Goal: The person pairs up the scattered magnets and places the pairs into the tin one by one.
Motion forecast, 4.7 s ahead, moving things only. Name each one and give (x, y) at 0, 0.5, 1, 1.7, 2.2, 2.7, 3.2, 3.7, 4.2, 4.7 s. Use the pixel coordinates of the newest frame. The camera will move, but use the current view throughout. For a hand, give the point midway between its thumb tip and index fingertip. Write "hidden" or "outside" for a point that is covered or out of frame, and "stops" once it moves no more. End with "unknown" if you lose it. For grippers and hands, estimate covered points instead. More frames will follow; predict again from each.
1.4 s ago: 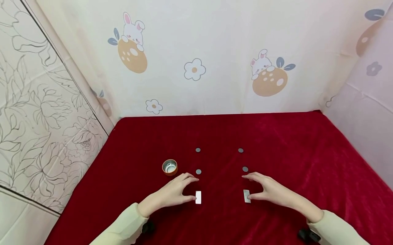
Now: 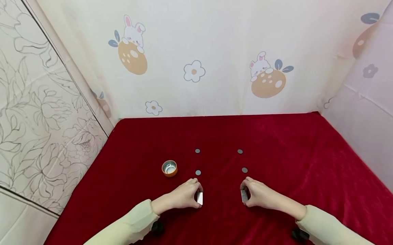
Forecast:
rectangular silver magnet: (200, 198) (207, 198) (212, 199) (216, 200) (214, 196) (204, 184) (189, 173) (180, 167) (175, 164) (169, 166)
rectangular silver magnet: (244, 196) (232, 196) (226, 196) (222, 198) (220, 196) (209, 184) (195, 173) (185, 168) (179, 165) (174, 166)
left hand: (207, 201) (214, 201) (220, 201) (219, 203) (206, 195) (188, 178) (176, 169) stops
right hand: (251, 199) (239, 199) (231, 198) (227, 201) (225, 195) (214, 181) (200, 171) (191, 165) (185, 162) (179, 163)

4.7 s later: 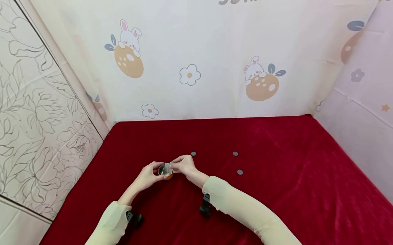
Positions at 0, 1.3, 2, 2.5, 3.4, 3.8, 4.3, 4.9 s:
round dark gray magnet: (194, 175) (194, 175) (194, 175) (194, 175) (194, 175) (195, 175) (198, 175) (204, 175)
round dark gray magnet: (240, 172) (240, 172) hidden hidden (240, 172) (239, 171) (233, 172) (221, 173)
left hand: (172, 171) (171, 170) (189, 169) (198, 173) (201, 176) (201, 177) (204, 176) (210, 177)
right hand: (175, 165) (177, 166) (212, 168) (232, 170) (244, 173) (246, 173) (239, 173) (227, 174)

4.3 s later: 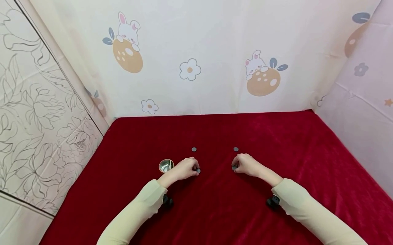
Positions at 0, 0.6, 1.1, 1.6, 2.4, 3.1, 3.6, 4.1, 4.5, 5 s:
round dark gray magnet: (198, 171) (205, 171) (207, 170) (209, 170) (209, 171) (209, 172) (203, 168) (189, 165) (179, 164) (170, 164)
round dark gray magnet: (234, 168) (222, 169) (216, 170) (214, 170) (213, 170) (212, 169) (207, 166) (193, 162) (183, 162) (175, 162)
left hand: (205, 172) (211, 173) (213, 173) (215, 172) (209, 171) (187, 167) (173, 166) (169, 166) stops
right hand: (240, 169) (228, 170) (222, 171) (219, 172) (216, 172) (215, 174) (209, 170) (195, 166) (184, 166) (176, 165)

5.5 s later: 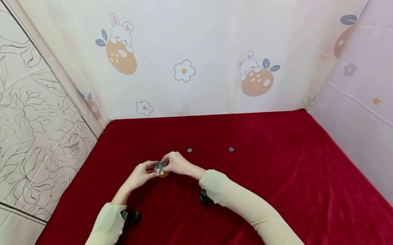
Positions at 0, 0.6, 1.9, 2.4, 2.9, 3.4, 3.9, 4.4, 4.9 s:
left hand: (164, 169) (164, 169) (186, 152) (193, 149) (196, 150) (196, 151) (196, 151) (197, 151) (201, 152)
right hand: (166, 168) (169, 167) (219, 149) (233, 146) (236, 148) (237, 149) (237, 150) (236, 150) (232, 151)

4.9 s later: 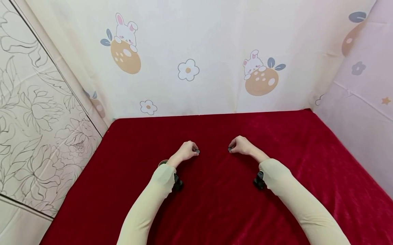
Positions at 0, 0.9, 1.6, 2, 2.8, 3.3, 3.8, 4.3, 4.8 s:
round dark gray magnet: (197, 152) (205, 153) (209, 154) (210, 154) (209, 154) (208, 154) (208, 155) (202, 156) (191, 157)
round dark gray magnet: (230, 150) (220, 152) (214, 153) (213, 154) (213, 153) (212, 153) (212, 152) (205, 153) (195, 155)
left hand: (204, 152) (212, 154) (216, 155) (217, 154) (207, 155) (200, 157) (187, 158) (177, 162) (170, 164)
right hand: (236, 151) (226, 153) (221, 154) (220, 154) (217, 154) (215, 155) (215, 155) (208, 156) (197, 158)

